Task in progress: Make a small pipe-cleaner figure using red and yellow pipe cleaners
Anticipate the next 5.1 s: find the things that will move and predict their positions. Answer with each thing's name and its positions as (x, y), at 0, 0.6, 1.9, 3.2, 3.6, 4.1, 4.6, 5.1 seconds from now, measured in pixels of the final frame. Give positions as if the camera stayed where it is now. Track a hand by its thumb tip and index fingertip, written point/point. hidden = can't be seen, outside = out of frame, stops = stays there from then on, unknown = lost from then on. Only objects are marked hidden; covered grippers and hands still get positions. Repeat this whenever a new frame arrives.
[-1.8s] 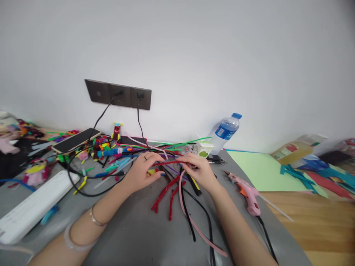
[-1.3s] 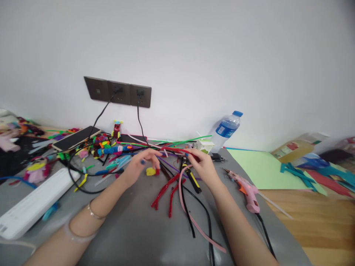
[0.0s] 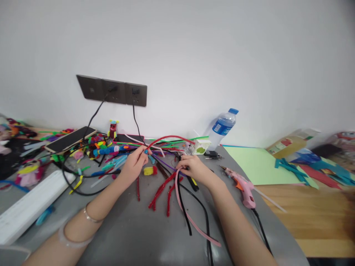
red pipe cleaner: (168, 137) (159, 122) (147, 113) (136, 114) (142, 123) (150, 127) (148, 126) (152, 129)
pink pipe cleaner: (185, 211) (198, 184) (200, 116) (177, 126) (177, 131) (167, 132) (169, 142) (198, 108)
black pipe cleaner: (181, 201) hidden (190, 134) (195, 109) (196, 107) (183, 119) (175, 139) (211, 117)
left hand: (147, 151)/(150, 155) (141, 146)/(144, 150) (134, 144)/(137, 148) (136, 143)/(135, 146) (144, 147)/(144, 150) (148, 149)/(147, 156) (145, 148)/(152, 147) (149, 150)/(148, 156)
right hand: (180, 167)/(177, 171) (196, 148)/(195, 148) (189, 151)/(190, 150) (201, 144)/(203, 130) (200, 146)/(205, 134) (193, 146)/(193, 142) (187, 153)/(188, 150) (202, 142)/(203, 143)

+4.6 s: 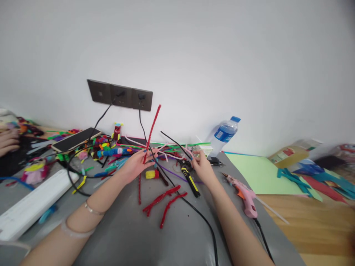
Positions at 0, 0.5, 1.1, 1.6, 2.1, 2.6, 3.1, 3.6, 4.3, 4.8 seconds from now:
red pipe cleaner: (152, 130) (156, 133) (156, 133) (158, 135) (151, 130) (166, 132) (162, 123) (182, 158) (181, 159) (182, 171)
pink pipe cleaner: (172, 146) (201, 115) (170, 144) (166, 148) (172, 145) (169, 146) (164, 146) stops
black pipe cleaner: (177, 143) (214, 123) (168, 148) (160, 145) (171, 143) (167, 155) (160, 160) stops
left hand: (149, 151)/(155, 151) (152, 153)/(151, 159) (152, 154)/(154, 159) (153, 155)/(153, 162) (148, 151)/(149, 159) (153, 153)/(153, 161) (146, 150)/(151, 151) (159, 171)/(155, 178) (159, 171)/(157, 176) (160, 167)/(161, 170)
right hand: (189, 158)/(190, 156) (204, 148)/(205, 149) (182, 157)/(178, 153) (174, 164)/(171, 157) (184, 157)/(182, 153) (180, 161)/(179, 147) (188, 155)/(181, 148) (186, 156)/(178, 156) (190, 151)/(187, 153) (181, 158)/(176, 160)

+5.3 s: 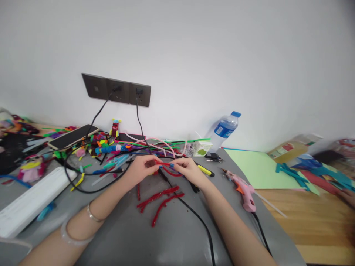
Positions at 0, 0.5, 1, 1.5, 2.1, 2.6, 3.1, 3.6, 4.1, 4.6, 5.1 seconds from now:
red pipe cleaner: (174, 173) (173, 173) (175, 159) (175, 164) (171, 176) (154, 151) (152, 149) (151, 149) (154, 150) (154, 152) (157, 153)
yellow and black wire cutters: (194, 169) (194, 169) (194, 169) (194, 169) (194, 169) (188, 166) (194, 165) (200, 177) (195, 153) (174, 169) (173, 165)
left hand: (161, 166)/(162, 166) (160, 162)/(164, 163) (157, 155)/(160, 161) (163, 167)/(164, 178) (170, 184)/(176, 193) (156, 155)/(160, 159) (155, 154)/(157, 158) (154, 153)/(155, 156) (155, 155)/(156, 161) (152, 157)/(155, 160) (153, 159)/(157, 158)
right hand: (171, 165)/(167, 169) (170, 165)/(167, 167) (172, 165)/(170, 152) (178, 163)/(175, 161) (169, 178)/(170, 180) (187, 168)/(189, 159) (192, 169)/(191, 166) (213, 177)/(201, 182) (207, 152)/(180, 160) (185, 168)/(162, 172) (182, 169)/(161, 166)

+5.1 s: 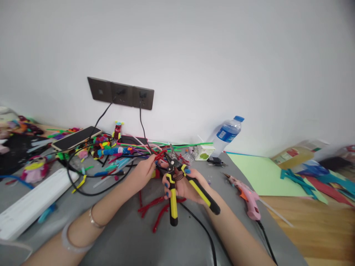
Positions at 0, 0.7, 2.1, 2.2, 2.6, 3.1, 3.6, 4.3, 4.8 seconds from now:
red pipe cleaner: (159, 157) (160, 160) (160, 194) (159, 195) (156, 196) (156, 196) hidden hidden hidden
yellow and black wire cutters: (176, 169) (172, 173) (197, 169) (195, 170) (196, 173) stops
red pipe cleaner: hidden hidden hidden hidden hidden hidden (217, 131) (176, 161) (176, 156)
left hand: (155, 162)/(159, 161) (155, 164)/(160, 161) (163, 190)/(160, 192) (163, 189)/(160, 193) (164, 181)/(157, 189) (164, 180)/(158, 187) (158, 167)/(163, 166) (156, 161)/(159, 149) (152, 159)/(150, 154)
right hand: (184, 174)/(164, 170) (170, 174)/(160, 168) (193, 172)/(197, 163) (193, 167)/(196, 160) (179, 173)/(167, 172) (178, 171)/(168, 169) (212, 149)/(212, 144) (198, 165)/(198, 167) (196, 162)/(196, 162)

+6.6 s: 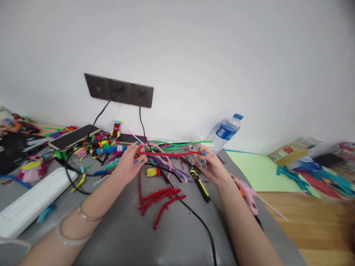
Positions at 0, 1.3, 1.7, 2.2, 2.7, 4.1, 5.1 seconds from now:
red pipe cleaner: (171, 154) (168, 219) (170, 224) (175, 215) (170, 163) (183, 170) (174, 174)
left hand: (142, 141)/(143, 146) (170, 170)/(166, 173) (173, 175)/(168, 177) (172, 173)/(169, 176) (151, 149)/(149, 150) (173, 177)/(164, 180) (175, 179)/(170, 193)
right hand: (200, 152)/(201, 151) (168, 177)/(174, 175) (168, 181)/(177, 175) (166, 181)/(169, 177) (178, 168)/(172, 172) (194, 150)/(195, 151) (177, 164)/(178, 164)

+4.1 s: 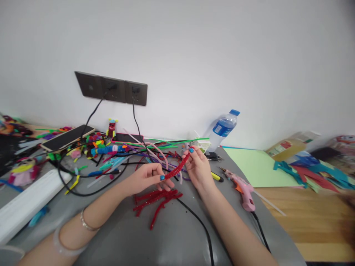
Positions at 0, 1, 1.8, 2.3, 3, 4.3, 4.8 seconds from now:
yellow and black wire cutters: (211, 174) (211, 174) (211, 174) (194, 167) (182, 153) (163, 172) (170, 162)
red pipe cleaner: (179, 168) (169, 173) (160, 153) (155, 148) (154, 150) (152, 149) (158, 155)
left hand: (168, 176)/(159, 179) (170, 178)/(165, 192) (160, 162)/(160, 168) (154, 156)/(154, 162) (152, 162)/(151, 161) (151, 160)/(149, 161) (153, 166)/(153, 166)
right hand: (190, 148)/(191, 149) (172, 163)/(173, 163) (189, 158)/(189, 151) (191, 172)/(195, 163) (191, 149)/(173, 159) (172, 168)/(157, 177) (180, 159)/(166, 166)

